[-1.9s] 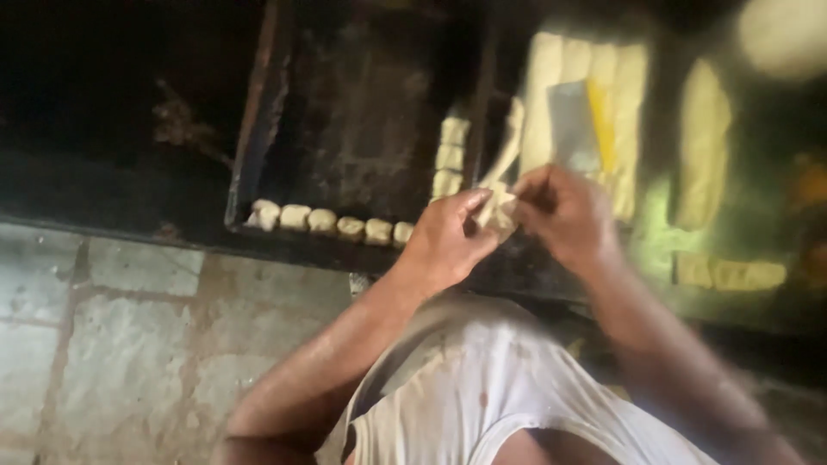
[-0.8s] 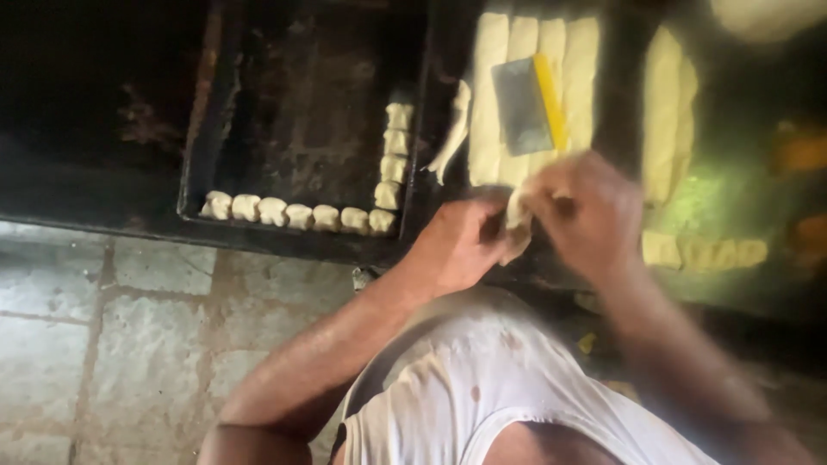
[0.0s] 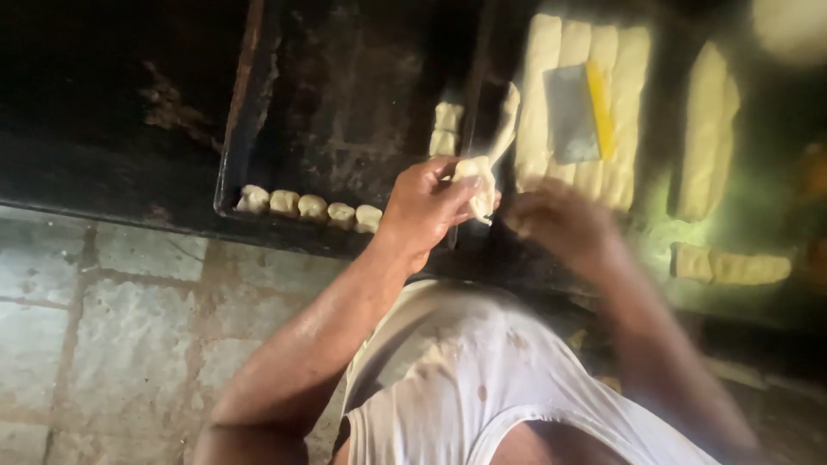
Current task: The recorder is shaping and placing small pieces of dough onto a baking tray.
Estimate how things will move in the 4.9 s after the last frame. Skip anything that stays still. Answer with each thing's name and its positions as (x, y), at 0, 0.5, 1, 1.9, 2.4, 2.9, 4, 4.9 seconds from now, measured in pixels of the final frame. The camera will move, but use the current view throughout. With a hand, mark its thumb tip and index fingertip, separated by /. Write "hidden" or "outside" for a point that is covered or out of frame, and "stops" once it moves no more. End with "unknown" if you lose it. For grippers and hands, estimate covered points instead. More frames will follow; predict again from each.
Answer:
small folded dough piece: (476, 185) (465, 178) (452, 89) (451, 99) stops
small folded dough piece: (693, 262) (693, 262) hidden hidden (662, 256) (493, 227) (540, 238) (460, 218)
left hand: (475, 180)/(481, 169) (463, 186)/(472, 183) (450, 95)/(442, 69) (424, 88)/(415, 90) (503, 188)/(508, 167) (487, 228)/(502, 223) (514, 244)/(499, 163) (451, 212)/(445, 189)
right hand: (524, 229)/(531, 188) (482, 170)/(477, 143) (502, 86)/(487, 61) (728, 241)/(722, 237) (655, 273)/(668, 257) (504, 250)/(513, 226) (533, 226)/(535, 213) (497, 224)/(495, 198)

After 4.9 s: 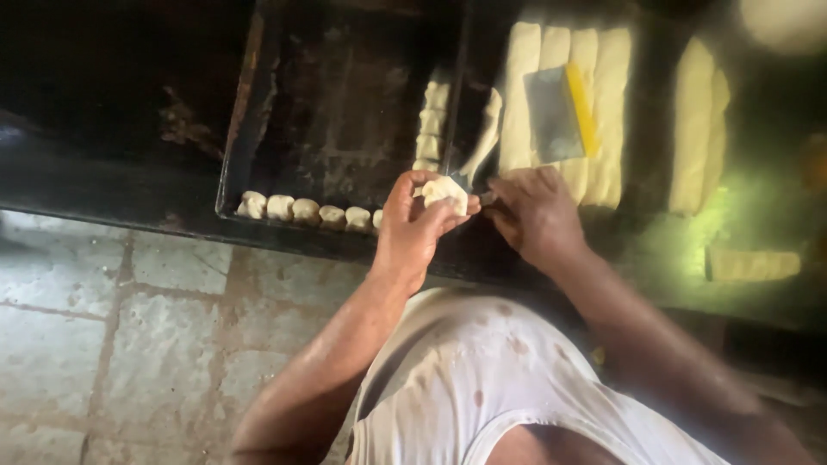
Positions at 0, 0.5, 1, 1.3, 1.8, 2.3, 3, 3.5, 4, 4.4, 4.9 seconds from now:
small folded dough piece: (445, 195) (454, 198) (459, 94) (463, 24) (441, 60) (446, 66) (455, 78) stops
small folded dough piece: (730, 266) (730, 266) (730, 266) (730, 266) (730, 266) (707, 258) (686, 251) (589, 243) (565, 234) (548, 271) (534, 243)
left hand: (448, 200)/(442, 179) (466, 205)/(473, 179) (453, 187)/(437, 161) (405, 124)/(394, 94) (448, 58)/(436, 48) (431, 63)/(429, 61) (583, 247)/(582, 210) (573, 228)/(581, 215) (535, 244)/(521, 238) (502, 271)/(483, 266) (543, 283)/(514, 264)
right hand: (497, 213)/(493, 187) (492, 231)/(485, 209) (472, 185)/(457, 165) (487, 21)/(483, 31) (581, 178)/(580, 166) (707, 262)/(708, 259) (705, 267)/(701, 244) (586, 267)/(596, 245) (576, 244)/(580, 224) (598, 291)/(604, 280) (542, 229)/(553, 215)

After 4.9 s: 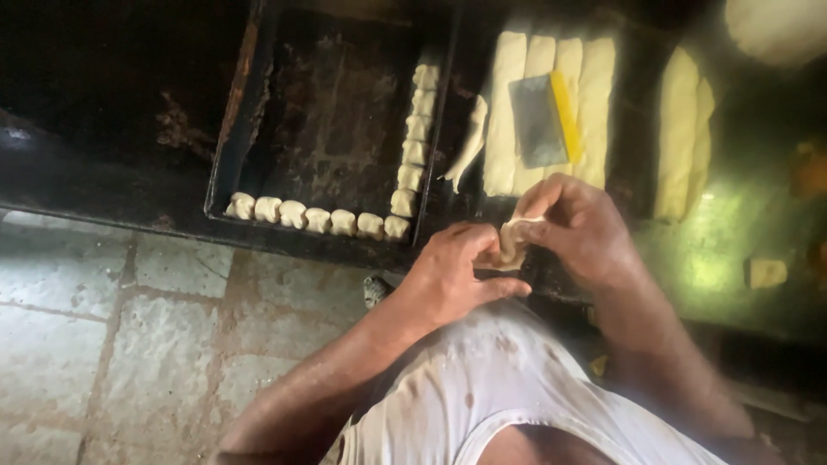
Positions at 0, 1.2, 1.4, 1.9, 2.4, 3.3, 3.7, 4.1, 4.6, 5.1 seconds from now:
small folded dough piece: (513, 242) (511, 233) (509, 224) (528, 222) (504, 251) (512, 64) (465, 27) (472, 58) (462, 62) (449, 64)
left hand: (522, 281)/(494, 263) (509, 234)/(523, 213) (518, 228)/(523, 216) (513, 231)/(526, 229) (478, 203)/(464, 159) (369, 204)/(378, 196) (430, 72)/(431, 52) (471, 56)/(476, 47) (456, 45)/(463, 37) (503, 177)/(517, 161)
right hand: (523, 228)/(533, 215) (523, 266)/(529, 239) (523, 246)/(532, 240) (529, 214)/(530, 212) (505, 241)/(512, 223) (530, 87)/(554, 50) (544, 118)/(542, 90) (624, 260)/(623, 239) (657, 297)/(663, 280) (759, 270)/(774, 261)

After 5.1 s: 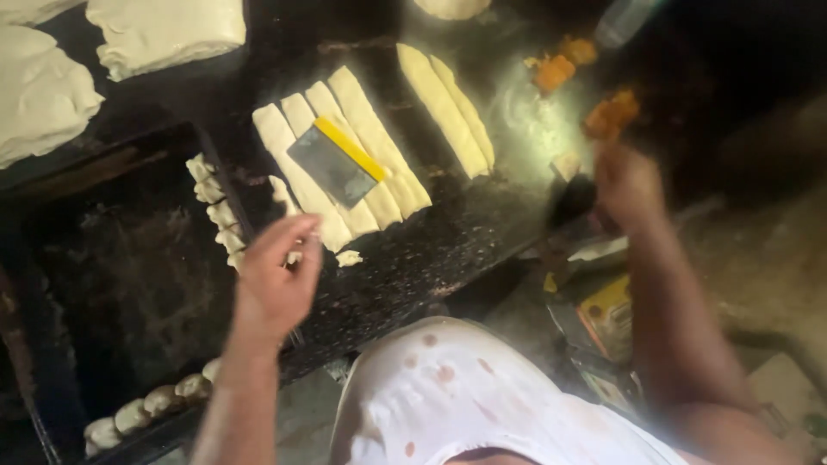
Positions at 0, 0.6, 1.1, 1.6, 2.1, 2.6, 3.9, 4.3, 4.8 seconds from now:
small folded dough piece: (222, 162) (153, 204) stops
small square dough piece: (566, 165) (348, 293) (265, 316) (347, 275) (387, 260) (372, 271) (379, 273) (408, 265) hidden
tiny dough scrap: (349, 258) (325, 278) (333, 315) (341, 349) hidden hidden hidden hidden hidden
left hand: (313, 235)/(316, 214) (348, 299)/(353, 284) (257, 320)/(233, 291) (327, 288)/(300, 249) (374, 289)/(336, 226) (355, 279)/(353, 262) (361, 286)/(345, 255) (291, 306)/(261, 270) (208, 369)/(176, 354)
right hand: (598, 166)/(603, 152) (386, 274)/(374, 259) (353, 243)/(337, 236) (411, 314)/(408, 299) (370, 275)/(368, 261) (393, 287)/(384, 268) (376, 286)/(344, 270) (401, 252)/(391, 240) (341, 183)/(325, 156)

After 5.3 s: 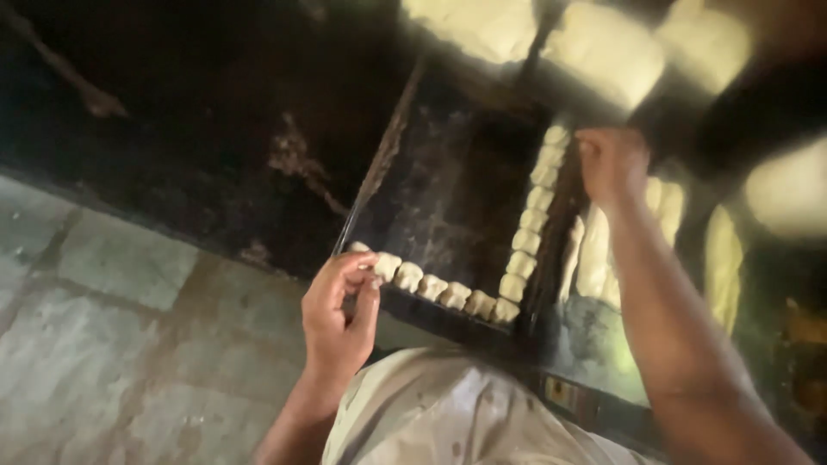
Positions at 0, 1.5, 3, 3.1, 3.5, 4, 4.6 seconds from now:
long thick dough strip: (669, 213) (669, 213) (669, 213) (669, 213) (669, 213) (639, 313) outside
right hand: (586, 143)/(581, 135) outside unknown

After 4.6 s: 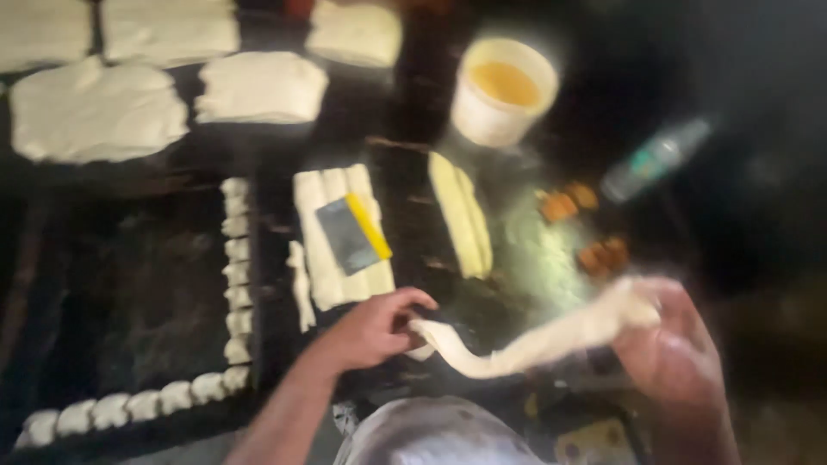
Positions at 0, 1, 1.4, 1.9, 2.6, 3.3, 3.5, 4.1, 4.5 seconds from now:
long thick dough strip: (532, 349) (526, 335) (509, 318) (521, 313) (514, 316) (470, 298) stops
metal dough scraper with yellow handle: (351, 232) (351, 232) (351, 232) (351, 232) (351, 232) (376, 202) (385, 201) (423, 337) (420, 322)
left hand: (419, 343)/(432, 315) (429, 349)/(427, 328) (425, 345)/(421, 328) (434, 348)/(430, 328) (390, 330)/(389, 322) (281, 357)/(279, 339) (277, 349)/(273, 330) (284, 330)/(279, 309) (291, 330)/(286, 310)
right hand: (668, 342)/(637, 288) (496, 360)/(511, 315) (481, 345)/(487, 309) (461, 359)/(463, 326) (405, 394)/(412, 338) (368, 215)/(386, 154) (380, 207)/(412, 151) (438, 311)/(452, 278) (439, 301)/(452, 268)

